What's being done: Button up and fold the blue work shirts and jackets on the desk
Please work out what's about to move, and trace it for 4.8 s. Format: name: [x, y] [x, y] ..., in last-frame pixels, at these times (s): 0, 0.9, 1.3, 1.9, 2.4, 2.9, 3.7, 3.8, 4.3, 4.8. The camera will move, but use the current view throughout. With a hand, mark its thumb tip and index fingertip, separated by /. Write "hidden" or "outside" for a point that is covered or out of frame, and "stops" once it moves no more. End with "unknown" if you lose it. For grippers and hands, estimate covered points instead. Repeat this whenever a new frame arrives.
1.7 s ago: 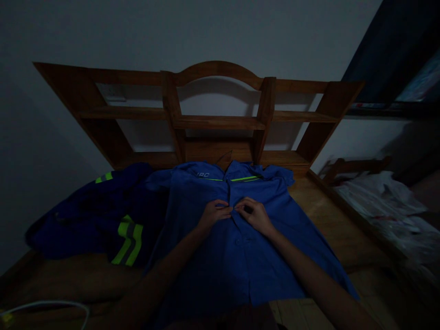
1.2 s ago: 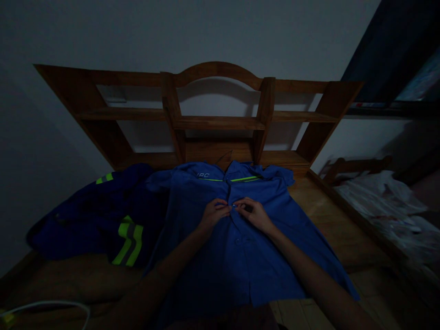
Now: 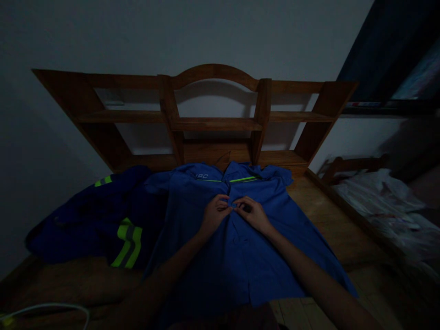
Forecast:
left hand: [233, 208]/[230, 201] [221, 218]/[227, 212] [236, 249]/[239, 243] [236, 249]/[235, 249] [238, 246]/[239, 245] [234, 244]/[238, 243] [235, 243]/[234, 241] [235, 244]/[233, 239] [234, 242]/[231, 236] [234, 241]/[231, 235]
right hand: [236, 208]/[234, 204] [245, 217]/[241, 211] [253, 248]/[246, 245] [252, 254]/[242, 246] [256, 250]/[249, 243] [246, 245]/[242, 244] [241, 248]/[241, 244] [241, 249]/[241, 245] [241, 248]/[241, 242] [240, 247]/[241, 241]

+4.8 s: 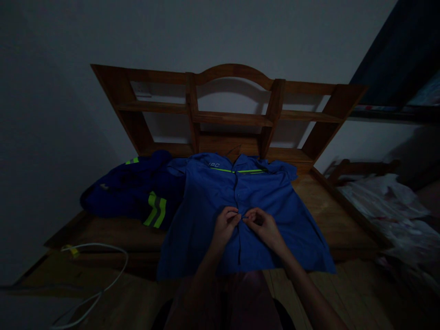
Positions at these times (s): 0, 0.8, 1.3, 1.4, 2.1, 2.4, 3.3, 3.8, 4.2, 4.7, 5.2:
left hand: [241, 215]/[239, 212] [242, 218]/[237, 212] [245, 221]/[239, 213] [244, 220]/[239, 212] [245, 213]/[240, 208] [245, 215]/[241, 209] [258, 258]/[259, 251] [257, 257]/[255, 256] [253, 253]/[250, 252] [252, 253]/[251, 251] [253, 247]/[252, 248]
right hand: [246, 220]/[247, 216] [247, 214]/[246, 215] [248, 215]/[247, 217] [247, 215]/[247, 218] [255, 250]/[250, 241] [252, 262]/[247, 248] [272, 244]/[273, 241] [272, 246]/[271, 243] [265, 257]/[259, 252] [262, 249]/[259, 252] [259, 250]/[259, 251]

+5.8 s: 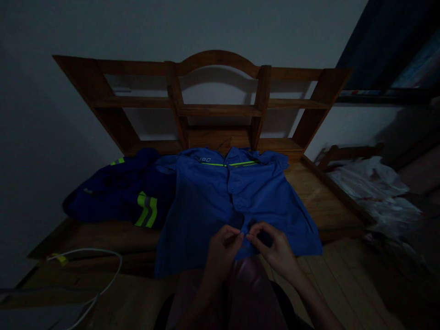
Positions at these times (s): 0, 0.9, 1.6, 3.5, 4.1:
blue short-sleeved work shirt: [233, 201] [233, 200] [232, 200] [233, 213] [234, 207]
left hand: [243, 235]/[241, 236] [245, 238]/[241, 230] [231, 256]/[229, 234] [188, 156]/[188, 157] [198, 153]/[196, 160]
right hand: [251, 235]/[251, 236] [252, 233]/[252, 236] [293, 222]/[292, 217] [323, 199]/[320, 194] [259, 168]/[253, 162]

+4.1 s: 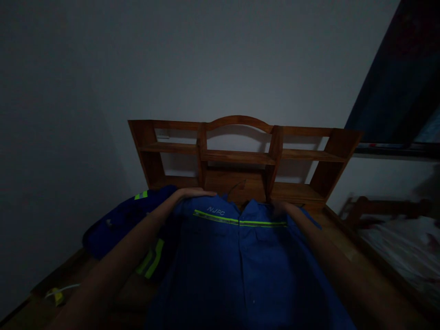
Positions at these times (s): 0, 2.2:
blue short-sleeved work shirt: [244, 264] [232, 245]
left hand: [213, 197]/[210, 202] [184, 156]/[178, 158]
right hand: [274, 217]/[267, 208] [296, 167]/[291, 165]

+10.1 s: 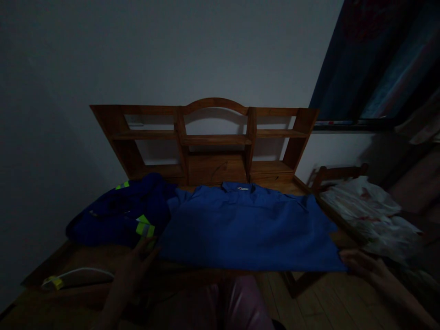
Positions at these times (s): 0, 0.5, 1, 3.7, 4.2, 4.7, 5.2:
blue short-sleeved work shirt: [246, 227] [245, 228] [247, 220] [212, 214] [206, 218] stops
left hand: [158, 249]/[158, 239] [206, 191]/[198, 186] [197, 174]/[197, 171] unknown
right hand: [352, 262]/[347, 257] [295, 196]/[300, 195] [302, 183]/[302, 181] [179, 197]/[185, 190] [156, 237]/[164, 210] [225, 255]/[221, 235] [239, 264]/[225, 255]

